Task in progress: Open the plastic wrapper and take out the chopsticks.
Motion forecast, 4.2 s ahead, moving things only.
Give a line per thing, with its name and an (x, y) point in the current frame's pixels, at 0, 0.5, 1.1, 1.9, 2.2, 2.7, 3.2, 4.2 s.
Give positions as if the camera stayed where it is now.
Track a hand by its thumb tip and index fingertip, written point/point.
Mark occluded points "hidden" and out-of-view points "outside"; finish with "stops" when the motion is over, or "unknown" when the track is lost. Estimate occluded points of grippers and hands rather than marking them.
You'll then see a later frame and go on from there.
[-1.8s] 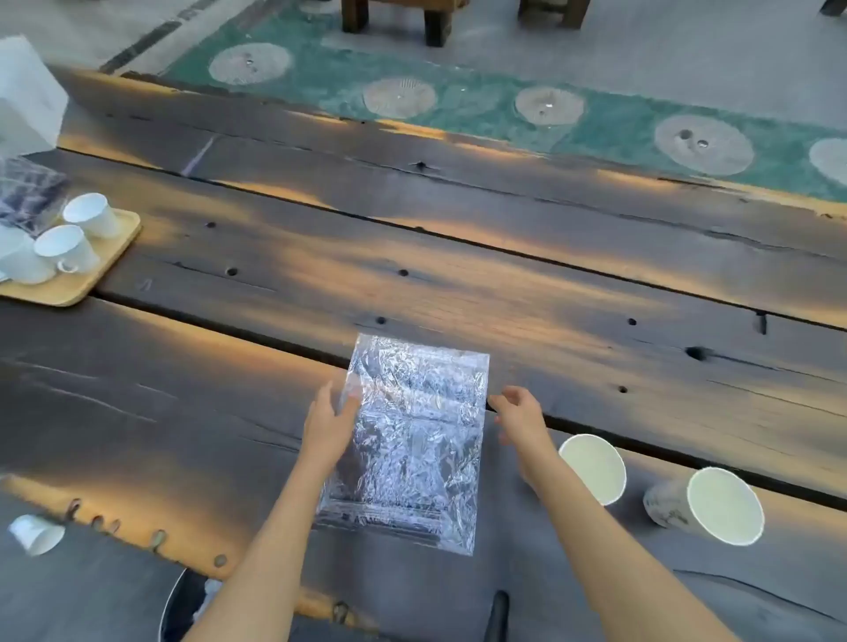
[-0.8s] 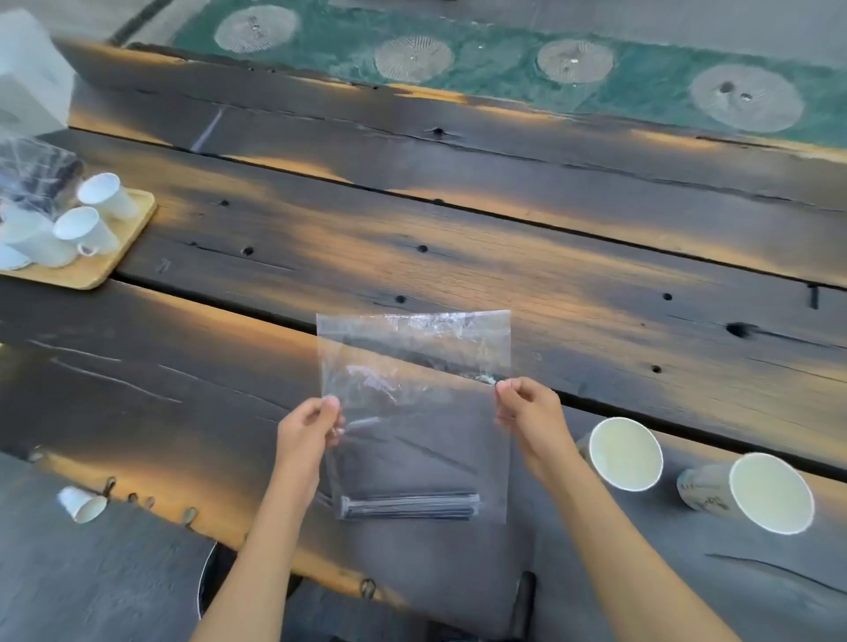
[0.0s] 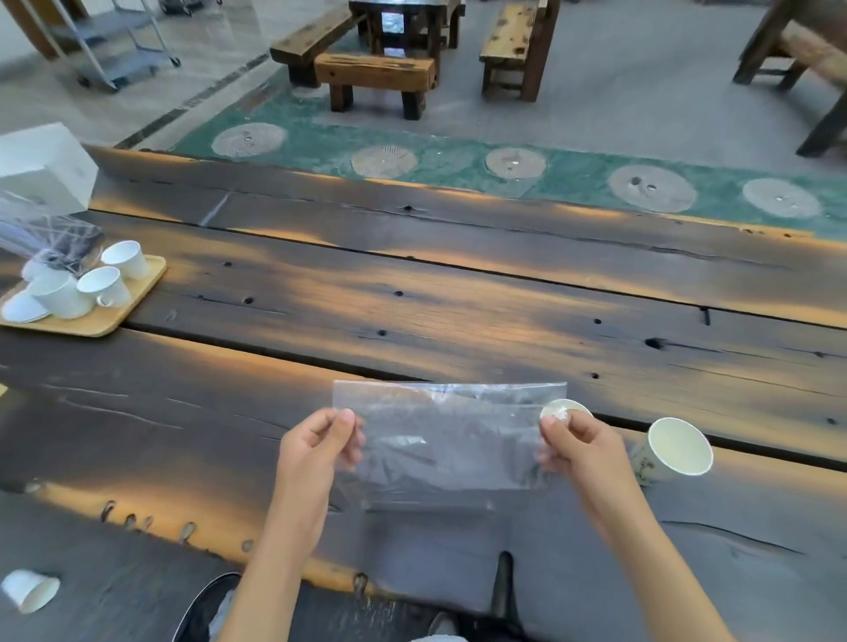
clear plastic wrapper: (450, 443) (494, 480) (520, 513) (533, 534) (505, 485) (503, 470) (517, 481) (500, 521)
bunch of black chopsticks: (426, 504) hidden hidden hidden (479, 549) (526, 539) (561, 560) hidden
bunch of brown chopsticks in clear sleeves: (426, 506) hidden hidden hidden (478, 551) (526, 541) (561, 562) hidden
left hand: (347, 414)/(364, 434) (431, 436)/(439, 452) (454, 458)/(466, 463) (463, 445)/(462, 448) (421, 421)/(423, 426) (389, 412)/(391, 411) (449, 439)/(448, 398) (513, 434)/(507, 425)
right hand: (543, 416)/(552, 442) (514, 428)/(502, 422) (460, 451)/(463, 452) (519, 424)/(523, 440) (628, 467)/(600, 455) (588, 457)/(584, 481) (585, 451)/(573, 470) (546, 465)/(547, 496)

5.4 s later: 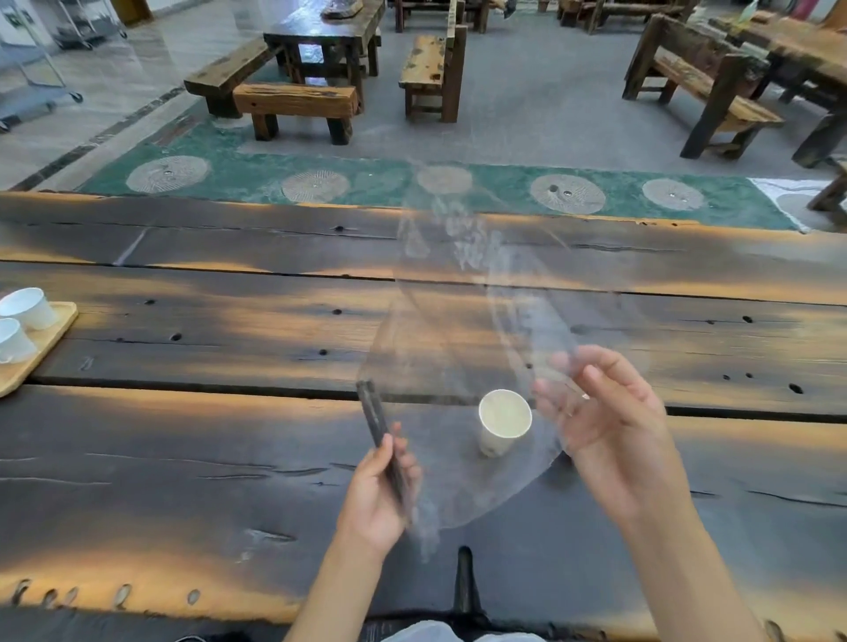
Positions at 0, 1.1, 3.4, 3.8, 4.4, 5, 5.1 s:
clear plastic wrapper: (463, 371) (435, 432) (489, 509) (480, 518) (471, 495) (464, 479) (450, 467)
bunch of black chopsticks: (385, 447) (303, 439) hidden hidden (420, 473) (458, 425) (462, 433)
bunch of brown chopsticks in clear sleeves: (389, 450) (312, 442) hidden hidden (420, 476) (458, 429) (461, 437)
left hand: (396, 437)/(406, 427) (325, 437)/(327, 430) (376, 426)/(382, 437) (400, 370)/(412, 388) (346, 376)/(365, 393) (410, 433)/(411, 434) (388, 423)/(392, 432)
right hand: (583, 371)/(576, 354) (563, 390)/(568, 398) unknown

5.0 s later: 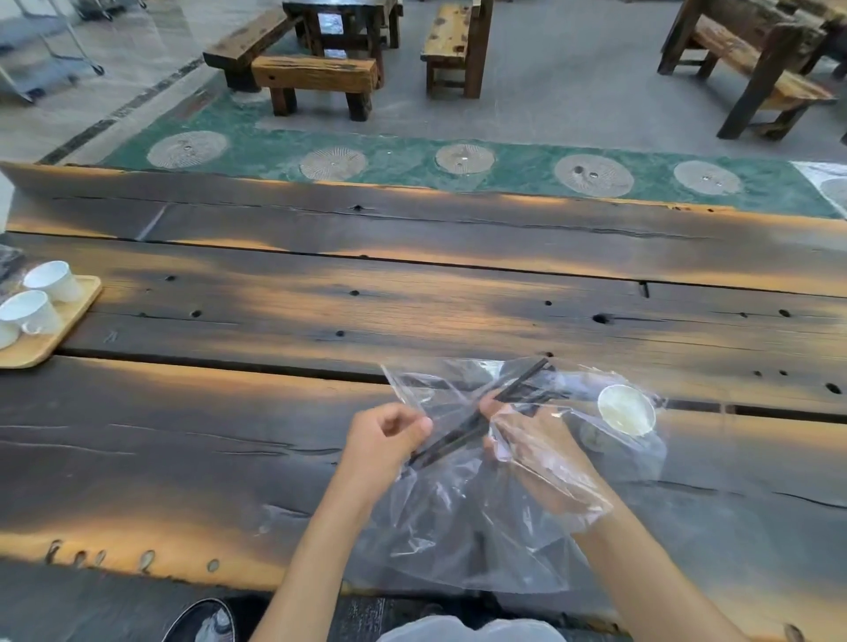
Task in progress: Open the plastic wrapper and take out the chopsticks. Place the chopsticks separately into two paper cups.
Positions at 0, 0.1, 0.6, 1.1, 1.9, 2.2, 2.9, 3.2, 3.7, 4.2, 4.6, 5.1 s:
clear plastic wrapper: (483, 470) (468, 457) (410, 431) (364, 430) (361, 438) (362, 412) stops
bunch of black chopsticks: (479, 416) (482, 424) (560, 387) (568, 377) (566, 389) (493, 441) (455, 456) (460, 457) (443, 452) (441, 454) (450, 457) (431, 451)
bunch of brown chopsticks in clear sleeves: (479, 420) (482, 427) (563, 392) (569, 383) (569, 394) (496, 445) (467, 462) (475, 467) (473, 467) (472, 466) (473, 468) (469, 463)
left hand: (429, 421)/(430, 422) (407, 409)/(410, 419) (356, 419)/(363, 426) (342, 468)/(335, 470) (320, 478)/(322, 512) (432, 454)/(431, 446) (468, 464)/(465, 479) (458, 464)/(459, 474) (451, 458)/(437, 453) (446, 456)/(440, 466) (461, 463)/(455, 468) (445, 458)/(439, 461)
right hand: (478, 403)/(484, 415) (498, 403)/(498, 402) (550, 378)/(556, 379) (567, 368)/(573, 367) (564, 380)/(568, 380) (490, 432)/(493, 432) (478, 468)/(471, 464) (496, 471)/(484, 465) (527, 485)/(516, 477) (490, 470)/(484, 472) (477, 466)/(484, 468) (484, 465)/(488, 471)

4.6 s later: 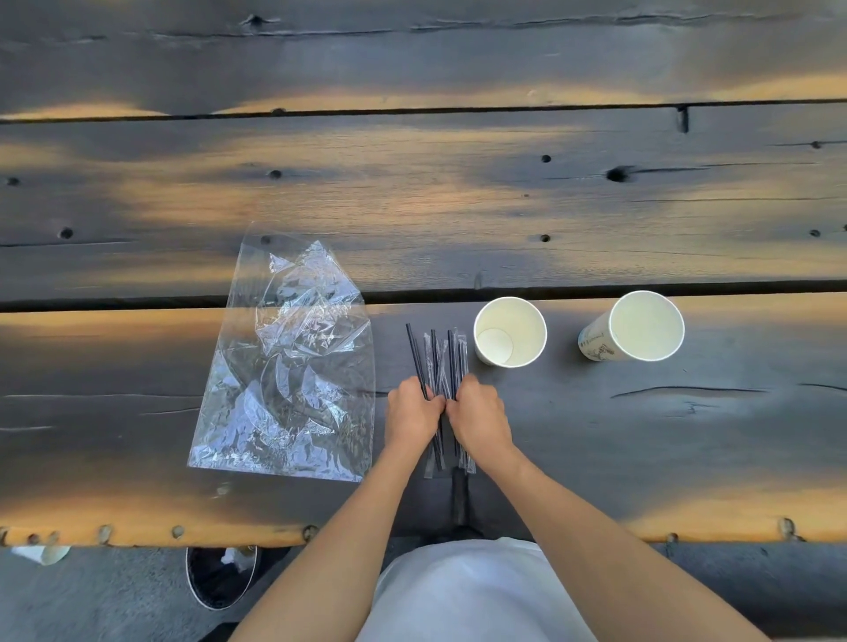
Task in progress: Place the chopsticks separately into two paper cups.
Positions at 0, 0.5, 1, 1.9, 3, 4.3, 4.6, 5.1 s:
bunch of black chopsticks: (423, 390) (399, 387) (423, 383) (413, 401) (417, 408) (572, 330) (540, 338) (532, 331)
left hand: (437, 395)/(429, 403) (417, 392)/(410, 398) (433, 391)/(426, 401) (418, 394)/(428, 414) (428, 405)/(441, 423) (406, 396)/(416, 403) (400, 397)/(409, 404) (406, 386)/(410, 379)
right hand: (455, 398)/(464, 399) (463, 399)/(469, 401) (455, 399)/(464, 400) (474, 400)/(486, 406) (443, 409)/(440, 423) (570, 322)/(567, 322) (541, 337)/(536, 329) (510, 410)/(499, 396)

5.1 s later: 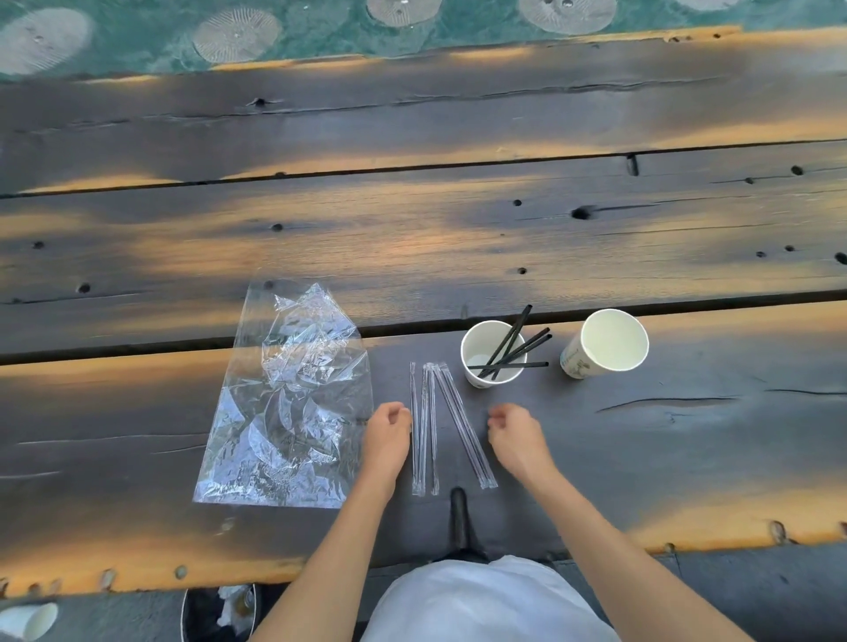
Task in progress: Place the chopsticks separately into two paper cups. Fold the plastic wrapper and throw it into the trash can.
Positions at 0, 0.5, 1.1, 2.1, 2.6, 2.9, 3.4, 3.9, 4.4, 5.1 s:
clear plastic wrapper: (291, 400) (291, 400) (291, 400) (291, 400) (291, 400) (292, 395) (324, 420) (325, 417) (332, 423) (331, 434)
bunch of brown chopsticks in clear sleeves: (443, 428) (435, 436) (511, 464) (646, 335) (635, 324) stops
left hand: (403, 410)/(406, 405) (427, 435)/(439, 426) (463, 455)/(450, 424) (492, 465)/(462, 390) (465, 428)/(451, 393) (344, 470)/(322, 436) (397, 482)/(389, 457) (254, 521)/(260, 526) (266, 482)/(242, 499) (242, 342)/(238, 327)
right hand: (501, 428)/(490, 416) (438, 428)/(435, 434) (510, 453)/(509, 454) (637, 334)/(628, 337) (675, 318)/(677, 295) (466, 406)/(453, 401) (422, 470)/(423, 466) (412, 476)/(408, 479) (413, 465)/(414, 473) (416, 445)/(410, 451)

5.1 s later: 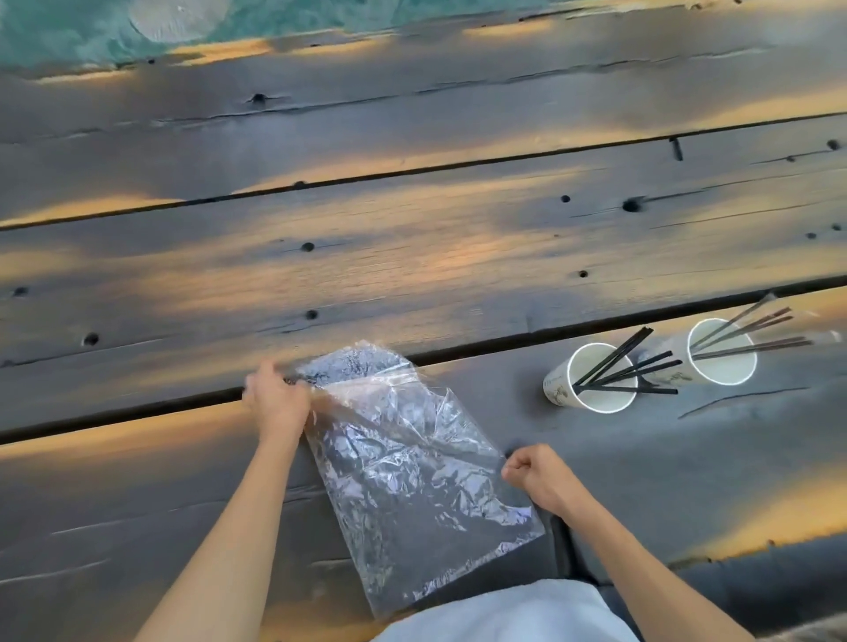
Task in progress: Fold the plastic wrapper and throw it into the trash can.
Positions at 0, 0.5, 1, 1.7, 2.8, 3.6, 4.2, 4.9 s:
clear plastic wrapper: (410, 474) (421, 474) (412, 463) (412, 439) (406, 417) (413, 457) (415, 459) (412, 451)
left hand: (300, 388)/(291, 370) (383, 355)/(383, 361) (399, 311)/(400, 325) (445, 405)/(440, 358) (302, 352)/(303, 345) (315, 499)/(322, 481) (328, 517)/(335, 498) (343, 511)/(357, 508)
right hand: (507, 476)/(508, 486) (511, 468)/(510, 477) (499, 456)/(508, 473) (511, 470)/(522, 489) (472, 325)/(466, 325) (513, 457)/(507, 466) (510, 489)/(504, 496) (513, 481)/(502, 483)

